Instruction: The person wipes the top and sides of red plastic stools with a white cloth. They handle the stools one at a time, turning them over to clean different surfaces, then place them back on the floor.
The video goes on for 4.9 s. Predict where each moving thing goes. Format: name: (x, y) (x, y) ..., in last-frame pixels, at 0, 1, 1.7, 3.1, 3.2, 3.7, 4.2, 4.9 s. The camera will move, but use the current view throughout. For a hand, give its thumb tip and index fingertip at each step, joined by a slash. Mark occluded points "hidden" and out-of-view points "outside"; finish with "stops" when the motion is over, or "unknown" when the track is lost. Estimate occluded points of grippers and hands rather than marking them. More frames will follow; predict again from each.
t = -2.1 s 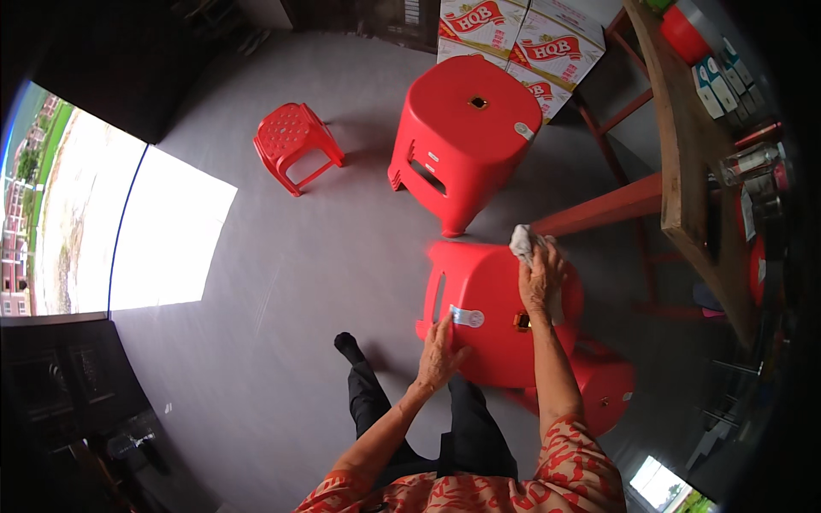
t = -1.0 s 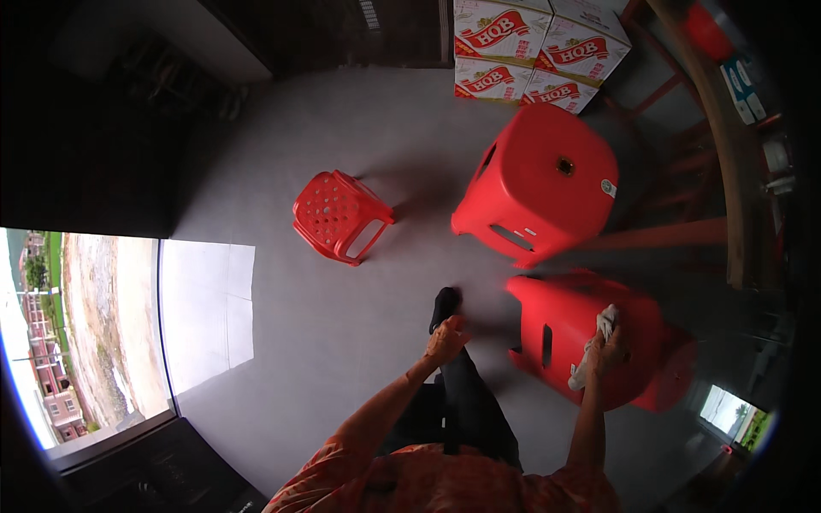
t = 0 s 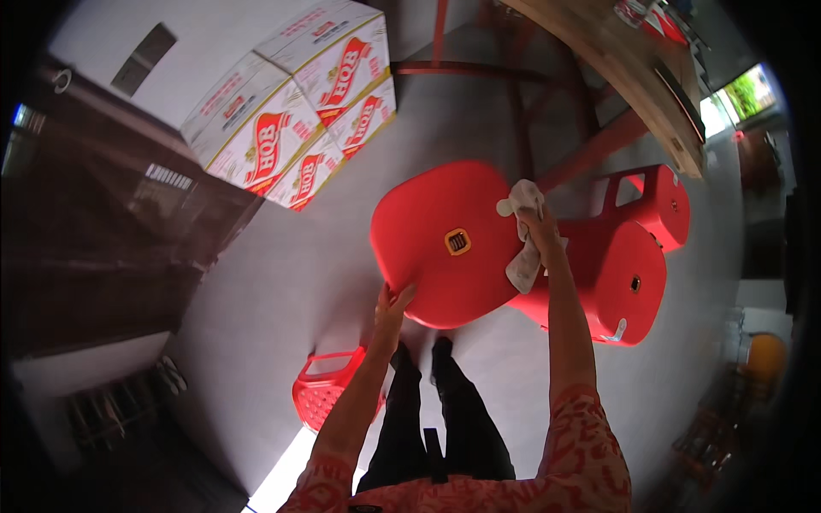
white cloth: (525, 231) (511, 279) (479, 302) (494, 497) (491, 486) (479, 469) (482, 471) (462, 460)
tall red plastic stool: (453, 244) (427, 245) (419, 239) (498, 443) (492, 430) (479, 410) stops
left hand: (411, 287)/(397, 275) (379, 232)/(371, 218) (379, 199)/(384, 190) (510, 440)/(515, 410) (504, 419)/(507, 395) (485, 383)/(492, 370) (487, 383)/(490, 378) (488, 389)/(487, 385)
right hand: (522, 210)/(526, 200) (514, 266)/(511, 253) (489, 289)/(485, 285) (500, 497)/(502, 483) (495, 485)/(498, 474) (480, 468)/(485, 460) (479, 471)/(486, 462) (478, 459)/(484, 452)

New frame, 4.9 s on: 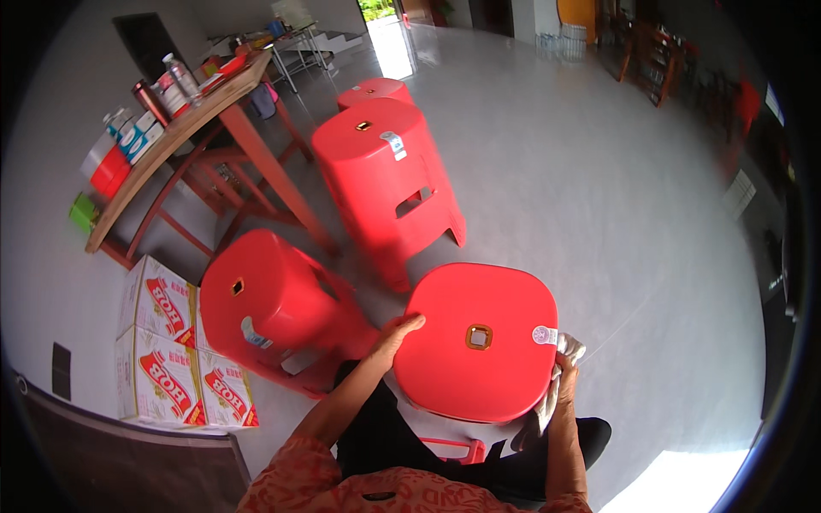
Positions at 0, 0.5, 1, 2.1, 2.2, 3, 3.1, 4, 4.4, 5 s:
white cloth: (554, 380) (582, 363) (537, 345) (510, 356) (509, 339) (487, 320) (476, 342) (430, 287) (413, 362) (431, 308)
left hand: (423, 318)/(428, 320) (452, 360)/(441, 319) (471, 398)/(467, 347) (476, 400)/(469, 347) (476, 402)/(470, 349) (475, 396)/(469, 349) (462, 388)/(455, 348) (426, 355)/(399, 328) (384, 329)/(413, 329) (408, 337)/(410, 323)
right hand: (557, 357)/(554, 347) (584, 350)/(592, 344) (548, 337)/(553, 321) (501, 385)/(517, 358) (499, 366)/(506, 338) (484, 350)/(488, 320) (473, 379)/(475, 348) (423, 302)/(423, 277) (421, 392)/(409, 368) (430, 325)/(431, 294)

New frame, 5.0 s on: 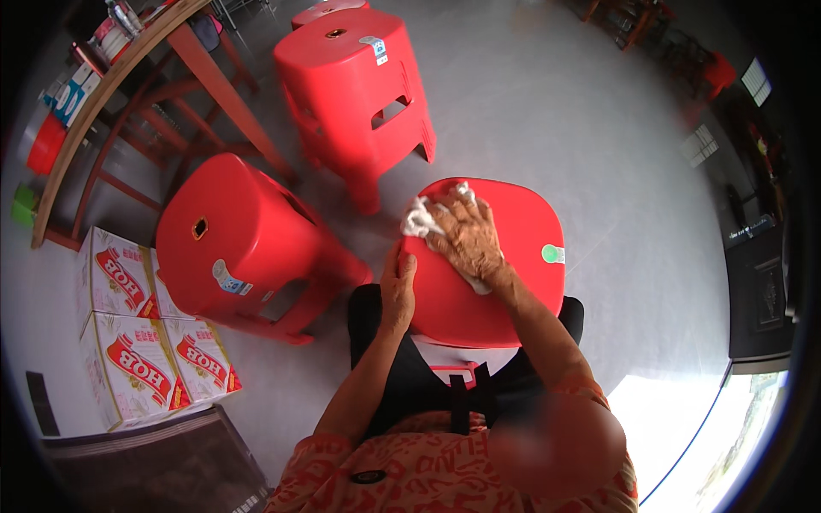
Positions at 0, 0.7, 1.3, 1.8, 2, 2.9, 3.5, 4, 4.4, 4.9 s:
white cloth: (431, 218) (422, 280) (495, 234) (494, 266) (493, 297) (455, 193) (463, 304) (460, 240) (442, 213) (427, 302)
left hand: (409, 254)/(404, 239) (380, 248)/(400, 251) (416, 259)/(404, 244) (417, 252)/(400, 237) (419, 257)/(389, 232) (446, 273)/(412, 236) (488, 311)/(473, 263) (463, 256)/(464, 227) (448, 214)/(431, 181) (443, 313)/(411, 274)
right hand: (431, 237)/(430, 203) (423, 313)/(417, 284) (486, 240)/(491, 211) (483, 287)/(493, 254) (485, 323)/(495, 292) (440, 214)/(443, 183) (482, 282)/(481, 244) (495, 271)/(504, 248) (490, 271)/(496, 253) (494, 271)/(497, 257)

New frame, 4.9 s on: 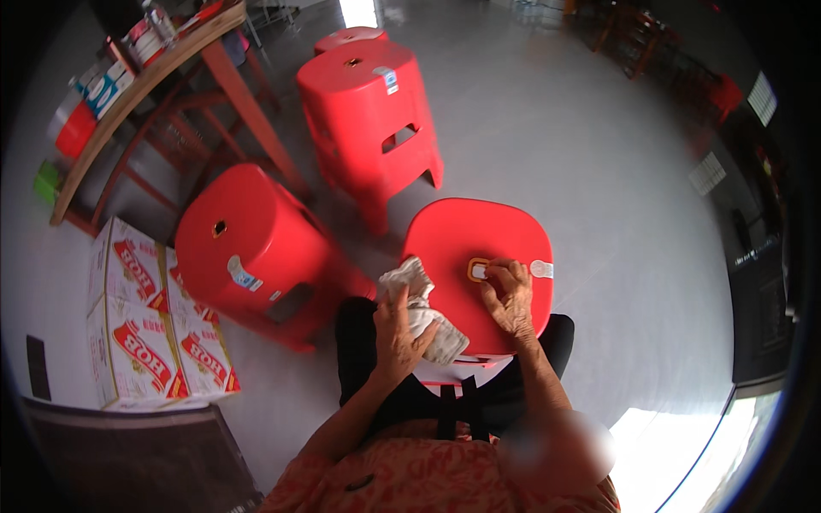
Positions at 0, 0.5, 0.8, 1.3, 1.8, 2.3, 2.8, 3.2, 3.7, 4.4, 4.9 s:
white cloth: (421, 312) (436, 259) (434, 229) (419, 282) (429, 297) (464, 226) (475, 266) (459, 302) (512, 283) (495, 295) (494, 257)
left hand: (435, 324)/(407, 284) (444, 268)/(417, 220) (429, 214)/(424, 210) (408, 275)/(403, 268) (435, 309)/(414, 268) (485, 243)/(473, 204) (502, 307)/(507, 252) (436, 297)/(436, 253) (480, 321)/(483, 283) (461, 326)/(464, 298) (395, 401)/(390, 393)
right hand: (486, 287)/(489, 273) (493, 294)/(494, 278) (495, 294)/(495, 279) (490, 286)/(490, 273) (488, 295)/(491, 271) (492, 286)/(506, 254) (490, 283)/(514, 245) (449, 342)/(451, 303) (513, 285)/(530, 257) (484, 296)/(503, 272) (491, 257)/(508, 234)

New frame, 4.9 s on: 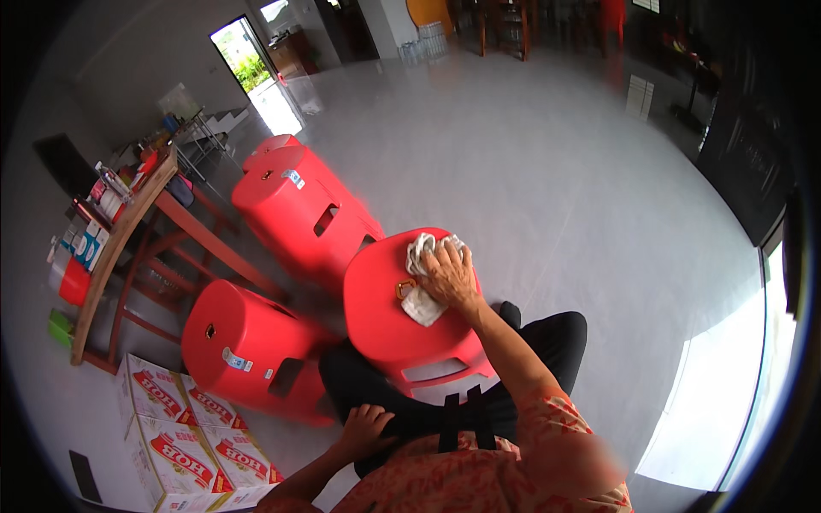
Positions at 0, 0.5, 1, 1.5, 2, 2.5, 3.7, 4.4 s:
white cloth: (425, 274) (426, 307) (437, 304) (444, 272) (450, 290) (433, 309) (419, 318) (371, 286)
left hand: (396, 428)/(389, 422) (405, 422)/(400, 409) (466, 341)/(452, 296) (473, 291)/(463, 253) (477, 317)/(468, 283) (405, 307)/(393, 286) (374, 320)/(354, 312) (351, 318)/(357, 312)
right hand: (423, 276)/(427, 251) (423, 315)/(420, 283) (496, 334)/(493, 310) (529, 389)/(536, 382) (524, 410)/(527, 410) (425, 329)/(424, 290) (428, 346)/(405, 319) (370, 294)/(351, 274)

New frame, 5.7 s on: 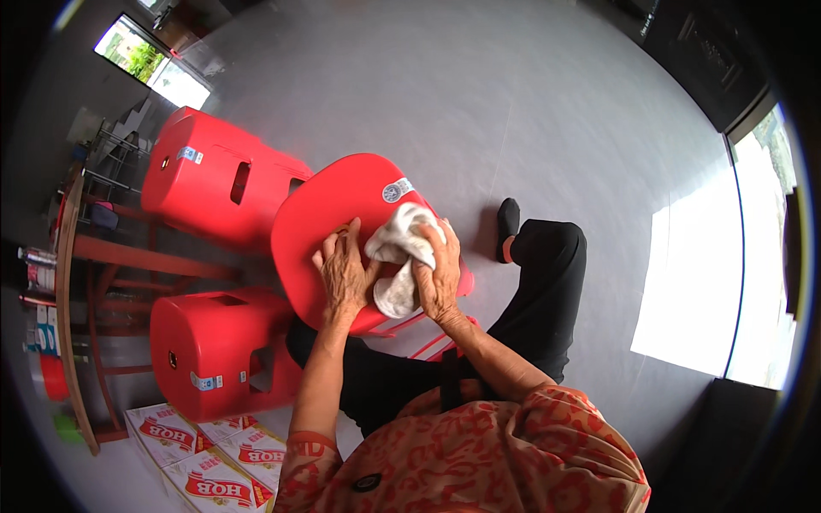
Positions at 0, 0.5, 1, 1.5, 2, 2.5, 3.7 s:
white cloth: (403, 251) (454, 249) (386, 209) (396, 227) (442, 195) (429, 211) (393, 258)
left hand: (378, 258)/(354, 220) (379, 253)/(349, 219) (328, 270)/(300, 255) (310, 312)/(290, 301) (312, 301)/(290, 291) (310, 300)/(291, 288) (318, 291)/(294, 281)
right hand: (416, 257)/(427, 224) (444, 232)/(440, 229) (370, 203)/(376, 187) (399, 234)/(399, 203) (438, 201)/(447, 182) (429, 220)/(439, 195) (395, 281)/(395, 244)

